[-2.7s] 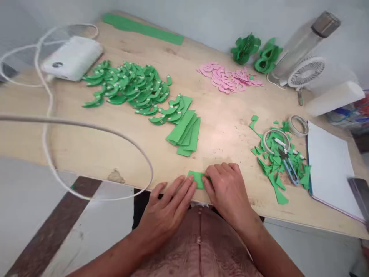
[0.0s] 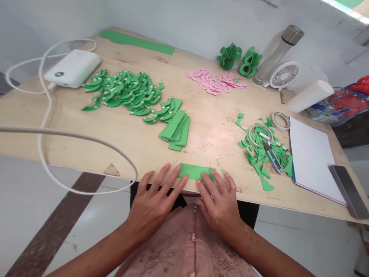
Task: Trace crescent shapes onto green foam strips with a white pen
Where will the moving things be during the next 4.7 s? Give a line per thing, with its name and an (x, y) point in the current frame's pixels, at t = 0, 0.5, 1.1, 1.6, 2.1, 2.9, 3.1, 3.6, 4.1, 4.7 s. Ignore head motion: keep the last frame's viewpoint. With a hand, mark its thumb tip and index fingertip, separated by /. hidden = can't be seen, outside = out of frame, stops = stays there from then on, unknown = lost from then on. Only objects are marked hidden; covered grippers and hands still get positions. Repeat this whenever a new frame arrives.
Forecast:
folded green strip: (196, 172) (198, 174) (199, 172) (204, 181) (202, 194) (177, 123) (176, 123) (175, 119) (177, 117) (176, 115)
left hand: (178, 192)/(189, 179) (183, 189)/(192, 172) (184, 181)/(187, 184) (199, 191)/(196, 192) unknown
right hand: (200, 197)/(197, 184) (201, 198)/(195, 184) (226, 185)/(229, 165) (211, 172)/(212, 187) (213, 179)/(210, 192) (182, 131)/(178, 132) (180, 135)/(178, 139) (172, 133)/(172, 137) (169, 132)/(170, 134) (165, 131)/(166, 133)

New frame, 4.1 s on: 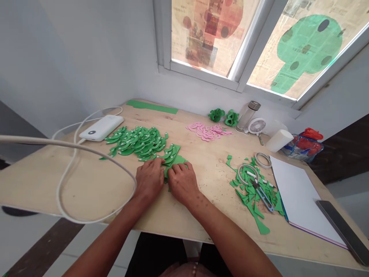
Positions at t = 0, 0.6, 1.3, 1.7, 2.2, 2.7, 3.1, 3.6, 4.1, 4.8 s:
folded green strip: (177, 162) (176, 160) (168, 163) stops
left hand: (161, 170)/(165, 164) (159, 169)/(165, 162) (158, 168)/(165, 162) (208, 183)/(211, 181) (231, 186)/(235, 187) (211, 165)/(215, 165) (203, 146)/(205, 146) (231, 167)/(231, 167) (240, 181)/(241, 181) (252, 192)/(254, 196)
right hand: (170, 175)/(169, 178) (166, 175)/(167, 176) (181, 190)/(180, 183) (239, 227)/(234, 215) (278, 227)/(274, 215) (261, 222)/(260, 210) (256, 222)/(254, 210) (286, 229)/(284, 216) (286, 218)/(291, 209) (299, 213)/(291, 216)

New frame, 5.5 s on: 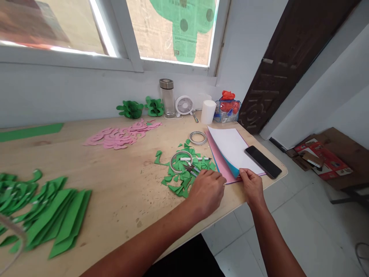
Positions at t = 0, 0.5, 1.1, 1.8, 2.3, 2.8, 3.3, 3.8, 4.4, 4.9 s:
blue paper sheet: (232, 168) (235, 168) (235, 167) (224, 155) (222, 155) (224, 159) (225, 156) (231, 145) (224, 143) (212, 157)
left hand: (222, 186)/(225, 188) (232, 172)/(229, 155) (234, 168)/(226, 155) (230, 168)/(222, 155) (229, 173)/(225, 160) (229, 173)/(226, 157) (230, 172)/(229, 154) (239, 164)/(236, 153) (241, 161)/(235, 157) (205, 167)/(208, 143)
right hand: (239, 169)/(237, 175) (241, 168)/(238, 173) (241, 167)/(239, 174) (240, 167)/(239, 173) (241, 166)/(238, 174) (235, 172)/(231, 161) (238, 169)/(231, 158) (244, 168)/(239, 153) (244, 171)/(236, 155) (244, 174)/(232, 159)

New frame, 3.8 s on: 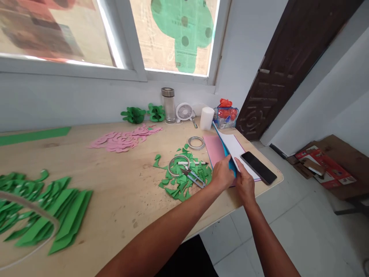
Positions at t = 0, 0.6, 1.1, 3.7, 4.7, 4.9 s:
blue paper sheet: (226, 151) (219, 149) (206, 161) hidden (116, 192) (118, 190)
stack of white and colored paper: (235, 152) (233, 153) (230, 154) (226, 157) stops
left hand: (233, 169)/(231, 158) (234, 166)/(229, 162) (198, 171)/(202, 148) unknown
right hand: (238, 173)/(234, 158) (239, 176)/(231, 160) (238, 179)/(227, 164) (228, 183)/(225, 176) (222, 185)/(219, 180) (222, 186)/(220, 181)

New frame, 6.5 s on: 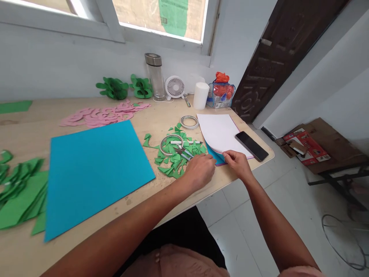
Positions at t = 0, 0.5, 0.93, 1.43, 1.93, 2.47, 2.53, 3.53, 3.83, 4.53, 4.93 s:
blue paper sheet: (216, 157) (221, 156) (224, 156) (226, 157) (226, 157) (226, 157) (226, 157) (226, 157) (226, 157) (226, 157) (225, 153)
left hand: (211, 167)/(214, 168) (215, 160)/(215, 156) (220, 156)/(217, 149) (219, 152)/(216, 149) (217, 152)/(217, 149) unknown
right hand: (223, 154)/(221, 160) (225, 151)/(226, 159) (226, 151)/(227, 158) (228, 157)/(224, 159) (228, 157)/(224, 160) (228, 157)/(224, 160) (228, 157)/(224, 160) (228, 155)/(225, 159) (227, 155)/(226, 159) (229, 150)/(228, 155) (217, 168)/(214, 163)

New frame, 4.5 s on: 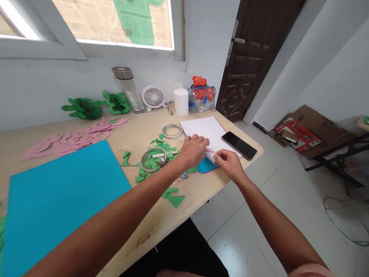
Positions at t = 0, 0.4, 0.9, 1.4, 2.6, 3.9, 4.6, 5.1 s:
blue paper sheet: (206, 165) (208, 161) (207, 158) (204, 156) (181, 143) (131, 158) (15, 239) (37, 212)
stack of white and colored paper: (208, 135) (209, 136) (208, 135) hidden (205, 139) (216, 152) (211, 139) (211, 139)
left hand: (202, 155)/(207, 147) (204, 147)/(206, 147) (203, 148)/(206, 147) unknown
right hand: (214, 155)/(215, 160) (204, 177)/(200, 171) (205, 166)/(205, 172) (210, 160)/(208, 163) (210, 159)/(209, 161) (217, 159)/(217, 159) (213, 161)/(211, 156) (213, 161)/(211, 156)

